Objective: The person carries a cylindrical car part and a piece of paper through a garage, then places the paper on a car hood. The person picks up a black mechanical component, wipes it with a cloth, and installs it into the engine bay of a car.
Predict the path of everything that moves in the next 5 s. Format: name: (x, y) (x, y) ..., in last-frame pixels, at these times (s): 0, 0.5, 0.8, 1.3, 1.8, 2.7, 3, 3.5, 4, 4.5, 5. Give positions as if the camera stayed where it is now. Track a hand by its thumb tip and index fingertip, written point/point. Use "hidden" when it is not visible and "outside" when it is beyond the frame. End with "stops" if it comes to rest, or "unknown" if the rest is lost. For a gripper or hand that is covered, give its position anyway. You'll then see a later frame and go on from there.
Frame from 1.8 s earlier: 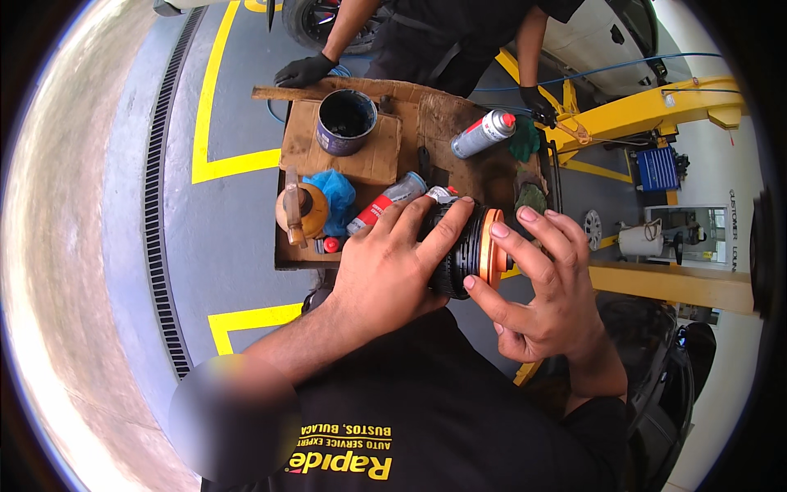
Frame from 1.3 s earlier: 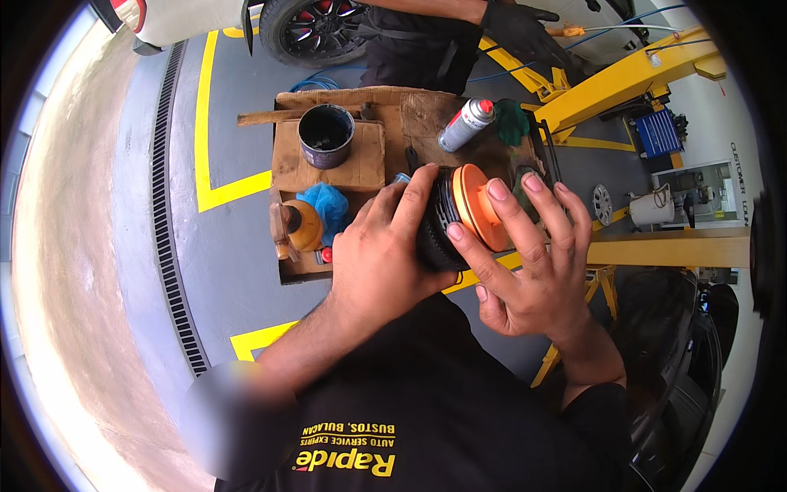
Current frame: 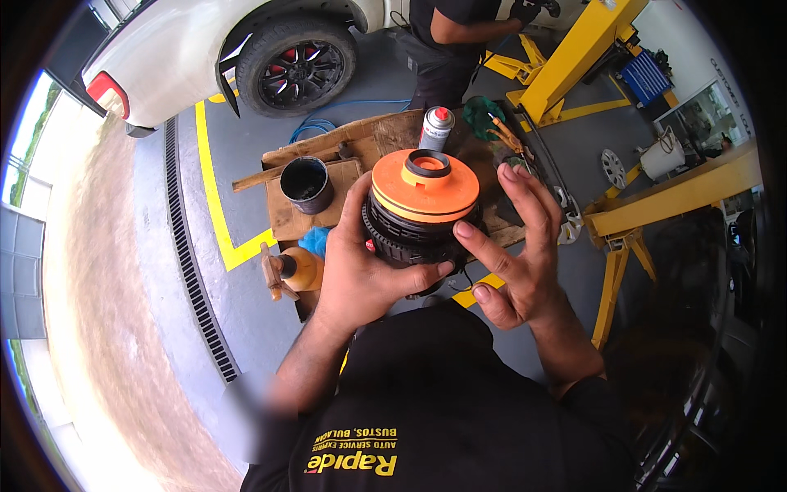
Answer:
black cylindrical fuel filter housing with orange insert: (418, 209) (390, 281) (364, 293) (359, 280) (395, 236) (389, 217) (388, 212) (377, 196) (388, 242) (433, 287) (425, 288)
left hand: (443, 266)/(386, 173) (405, 320)/(358, 242) (382, 329)/(335, 261) (380, 326)/(334, 247) (407, 293)/(388, 208) (430, 284)/(401, 207) (433, 274)/(402, 196) (429, 252)/(368, 181) (313, 207)/(362, 176) (423, 294)/(416, 260) (420, 292)/(401, 260)
right hand: (482, 283)/(452, 229) (373, 178)/(341, 148) (344, 174)/(318, 167) (366, 184)/(322, 153) (487, 327)/(458, 229) (452, 356)/(463, 235) (440, 346)/(463, 218) (398, 348)/(435, 230) (480, 351)/(462, 219) (494, 348)/(422, 296) (500, 333)/(412, 286)

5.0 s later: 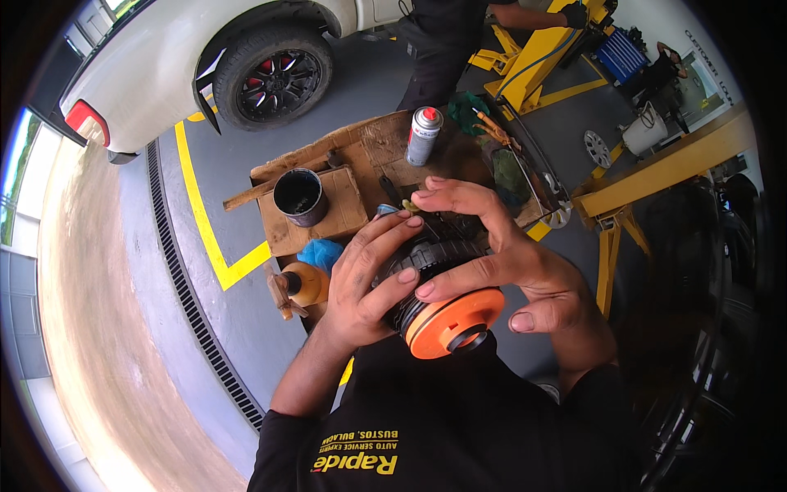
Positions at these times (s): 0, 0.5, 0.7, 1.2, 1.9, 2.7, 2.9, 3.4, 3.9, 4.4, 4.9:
black cylindrical fuel filter housing with orange insert: (443, 293) (443, 272) (452, 281) (400, 219) (447, 200) (463, 265) (451, 259) (423, 224) (413, 196) (385, 273) (422, 297)
left hand: (435, 296)/(420, 268) (439, 281)/(398, 254) (445, 289)/(408, 247) (449, 261)/(371, 194) (467, 242)/(394, 168) (473, 295)/(417, 225) (467, 306)/(395, 215) (465, 273)/(386, 200) (459, 243)/(377, 179) (412, 312)/(364, 250) (459, 318)/(407, 288)
right hand: (525, 330)/(435, 293) (524, 345)/(473, 256) (529, 331)/(472, 241) (479, 324)/(484, 199) (450, 297)/(428, 237) (531, 259)/(462, 208) (554, 257)/(464, 195) (484, 320)/(510, 199) (432, 328)/(461, 226) (525, 226)/(525, 209) (499, 176)/(500, 174)

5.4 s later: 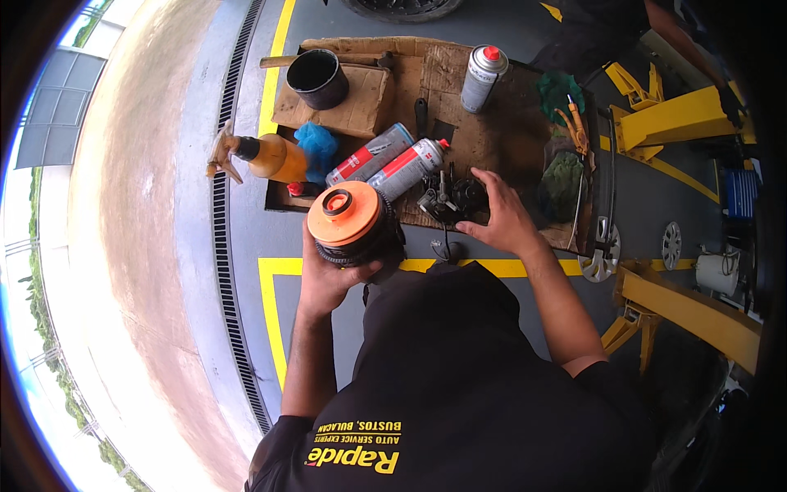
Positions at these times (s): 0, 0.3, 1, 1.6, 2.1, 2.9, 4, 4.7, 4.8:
black cylindrical fuel filter housing with orange insert: (354, 226) (351, 201) (407, 175) (481, 147) (529, 96) (504, 87) (509, 183) (506, 311) (504, 313)
black filter head with cable and connector: (456, 198) (454, 198) (587, 189) (691, 189) (708, 129) hidden hidden (676, 479) (675, 476)
left hand: (380, 267)/(334, 203) (367, 241)/(335, 161) (368, 248)/(395, 104) (437, 262)/(416, 48) (505, 249)/(490, 48) (469, 221)/(452, 1) (449, 280)/(465, 57) (446, 367)/(539, 164) (449, 364)/(534, 163)
right hand: (471, 215)/(483, 169) (459, 223)/(462, 172) (597, 218)/(599, 187) (707, 259)/(692, 174) (732, 198)/(698, 105) unknown

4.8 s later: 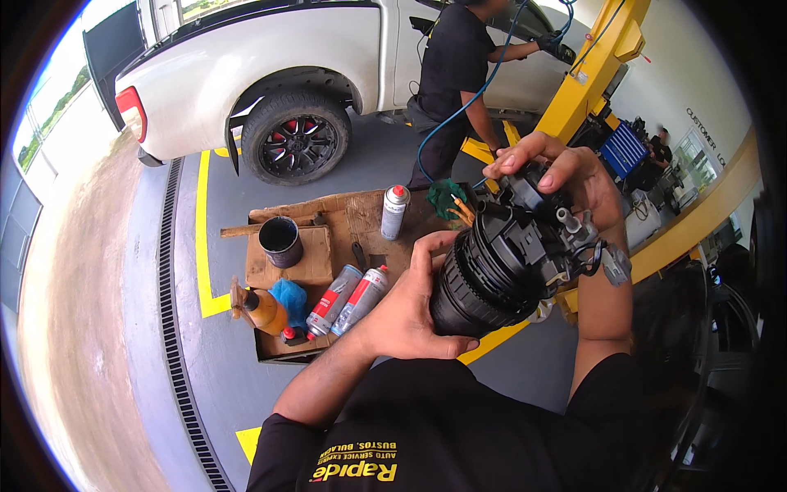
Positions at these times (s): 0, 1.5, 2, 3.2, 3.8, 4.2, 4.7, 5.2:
black cylindrical fuel filter housing with orange insert: (477, 290) (470, 273) (469, 267) (454, 255) (439, 273) (425, 276) (428, 285) (430, 290)
black filter head with cable and connector: (536, 231) (515, 211) (511, 202) (519, 210) (511, 230) (503, 247) (506, 258) (506, 267)
left hand: (471, 339)/(456, 229) (467, 319)/(445, 219) (471, 312)/(447, 217) (456, 299)/(432, 226) (444, 317)/(426, 242) (419, 277)/(403, 233) (433, 317)/(414, 257) (430, 309)/(413, 259)
right hand: (574, 233)/(542, 186) (517, 213)/(483, 168) (497, 203)/(472, 157) (507, 204)/(487, 158) (505, 240)/(496, 178) (502, 256)/(501, 192) (505, 276)/(499, 203) (499, 275)/(492, 221)

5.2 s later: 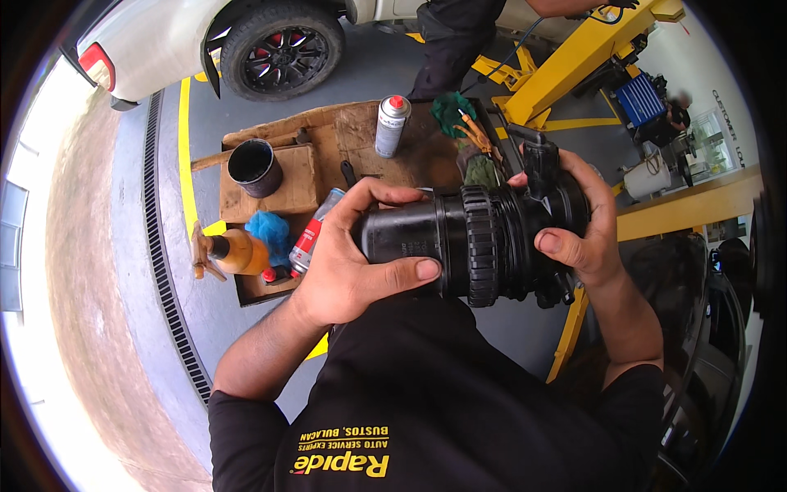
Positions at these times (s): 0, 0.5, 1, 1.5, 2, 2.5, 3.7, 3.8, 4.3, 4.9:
black cylindrical fuel filter housing with orange insert: (438, 246) (433, 249) (429, 258) (437, 279) (453, 315) (478, 350) (401, 356) stops
black filter head with cable and connector: (545, 228) (547, 226) (536, 240) (539, 254) (559, 313) (587, 373) (428, 359) (430, 355) (424, 358) (423, 356)
left hand: (437, 276)/(415, 198) (428, 263)/(408, 203) (428, 269)/(407, 215) (429, 307)/(411, 241) (415, 302)/(437, 254) (435, 387)/(466, 300) (385, 325)/(398, 345) (384, 326)/(400, 346) (387, 331)/(395, 343) (382, 329)/(391, 340)
right hand: (537, 241)/(530, 157) (535, 232)/(528, 166) (523, 243)/(520, 177) (527, 273)/(527, 191) (525, 362)/(563, 278) (551, 404)/(588, 378) (436, 341)/(426, 348) (440, 336)/(430, 341) (426, 343)/(422, 349) (426, 342)/(420, 346)

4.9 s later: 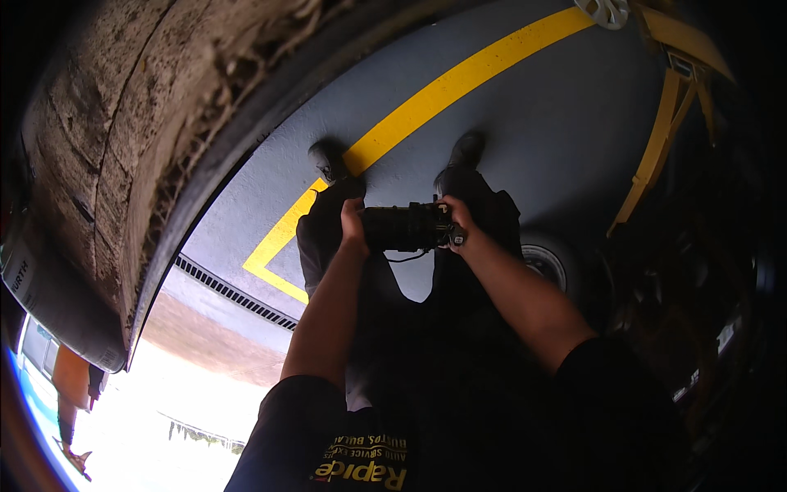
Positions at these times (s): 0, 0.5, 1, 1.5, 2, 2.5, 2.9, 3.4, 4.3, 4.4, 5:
black cylindrical fuel filter housing with orange insert: (389, 229) (388, 234) (387, 234) (385, 222) (419, 241) hidden hidden hidden hidden hidden hidden
black filter head with cable and connector: (437, 226) (438, 230) (437, 229) (437, 219) (499, 221) hidden hidden hidden hidden hidden hidden
left hand: (355, 196)/(377, 207) (359, 200)/(378, 215) (364, 206)/(381, 213) (361, 198)/(374, 201) (373, 207)/(411, 206) unknown
right hand: (438, 196)/(429, 207) (436, 195)/(428, 211) (445, 197)/(431, 208) (446, 191)/(428, 199) (517, 181)/(492, 186) unknown

